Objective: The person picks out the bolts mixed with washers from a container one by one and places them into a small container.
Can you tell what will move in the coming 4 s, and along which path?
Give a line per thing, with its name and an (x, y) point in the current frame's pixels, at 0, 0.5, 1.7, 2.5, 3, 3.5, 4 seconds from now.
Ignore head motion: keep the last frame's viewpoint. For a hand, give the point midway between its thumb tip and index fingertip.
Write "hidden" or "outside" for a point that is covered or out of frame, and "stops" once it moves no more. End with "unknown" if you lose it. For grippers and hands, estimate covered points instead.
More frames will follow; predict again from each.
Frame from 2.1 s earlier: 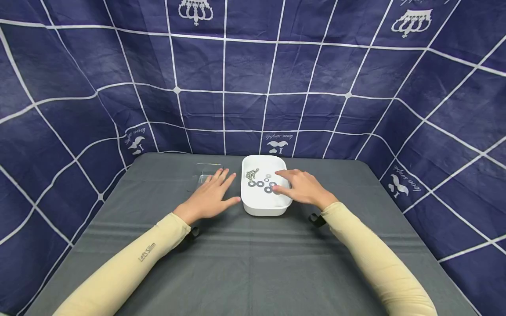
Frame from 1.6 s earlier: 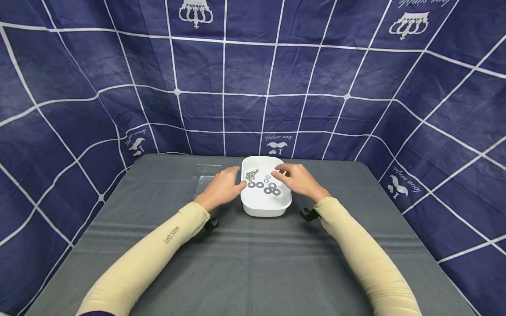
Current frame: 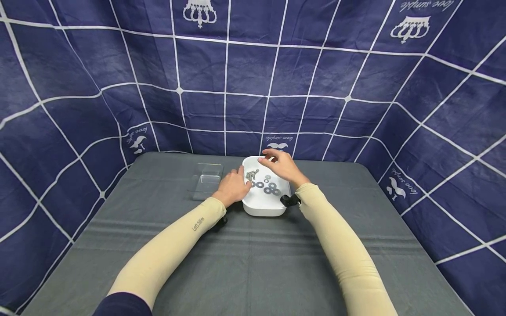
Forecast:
right hand: (257, 156) (255, 156) (252, 174) (252, 177) stops

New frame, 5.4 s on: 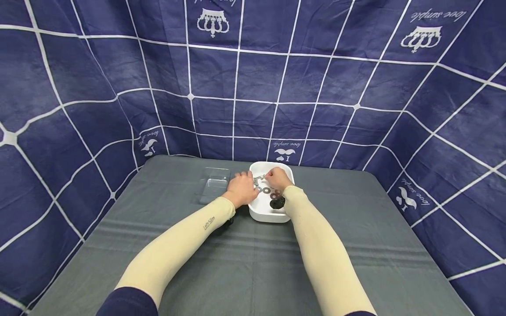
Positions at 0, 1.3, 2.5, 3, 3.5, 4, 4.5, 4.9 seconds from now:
small silver bolt: (263, 176) (258, 164) (245, 160) (238, 160) (230, 161) (225, 162) stops
left hand: (249, 181) (247, 177) (225, 170) (216, 169) (206, 171) (201, 173) stops
right hand: (264, 180) (258, 164) (246, 160) (238, 160) (230, 161) (225, 163) stops

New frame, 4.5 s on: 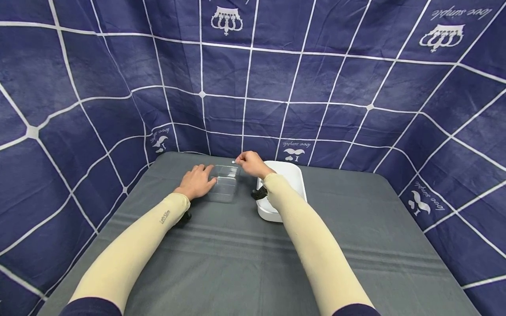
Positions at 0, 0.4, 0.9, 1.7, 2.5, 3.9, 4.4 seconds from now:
small silver bolt: (234, 162) (234, 163) (231, 163) (228, 168) (236, 188) stops
left hand: (210, 172) (211, 171) (212, 172) (215, 174) (215, 175) (214, 174) (223, 171)
right hand: (233, 162) (233, 163) (229, 163) (226, 168) (227, 172) (245, 167) (253, 167)

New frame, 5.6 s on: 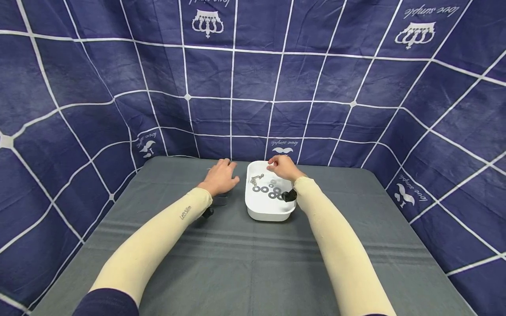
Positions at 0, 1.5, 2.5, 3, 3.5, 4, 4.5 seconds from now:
left hand: (233, 171) (249, 177) stops
right hand: (265, 166) (268, 170) (263, 173) (262, 174) (262, 175) stops

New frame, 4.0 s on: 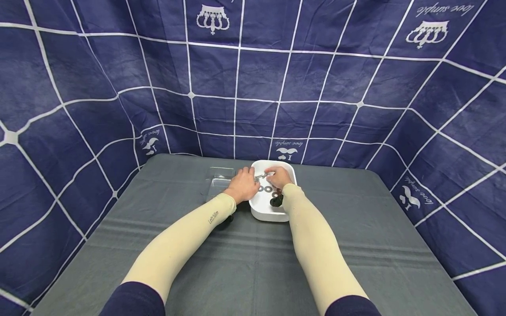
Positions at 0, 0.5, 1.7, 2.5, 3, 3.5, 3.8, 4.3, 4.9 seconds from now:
small silver bolt: (265, 176) (265, 175) (263, 176) (262, 168) (259, 164) (256, 162) (254, 162) (245, 161) (238, 162)
left hand: (252, 177) (252, 177) (251, 178) (251, 178) (245, 173) (238, 171) (231, 170) (222, 170) (210, 171)
right hand: (264, 176) (263, 179) (264, 177) (262, 168) (260, 164) (255, 161) (252, 162) (245, 161) (238, 162)

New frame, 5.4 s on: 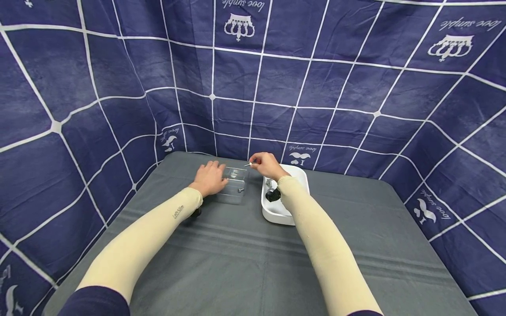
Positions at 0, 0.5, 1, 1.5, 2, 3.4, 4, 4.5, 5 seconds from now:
small silver bolt: (247, 165) (244, 167) (241, 170) (239, 172) (241, 183) (241, 183) hidden hidden hidden
left hand: (221, 173) (220, 176) (220, 177) (219, 177) (220, 177) (228, 174) (238, 173) (247, 172) (254, 173)
right hand: (247, 165) (242, 167) (239, 170) (237, 172) (238, 173) (253, 171) (261, 171) (268, 172) (274, 173)

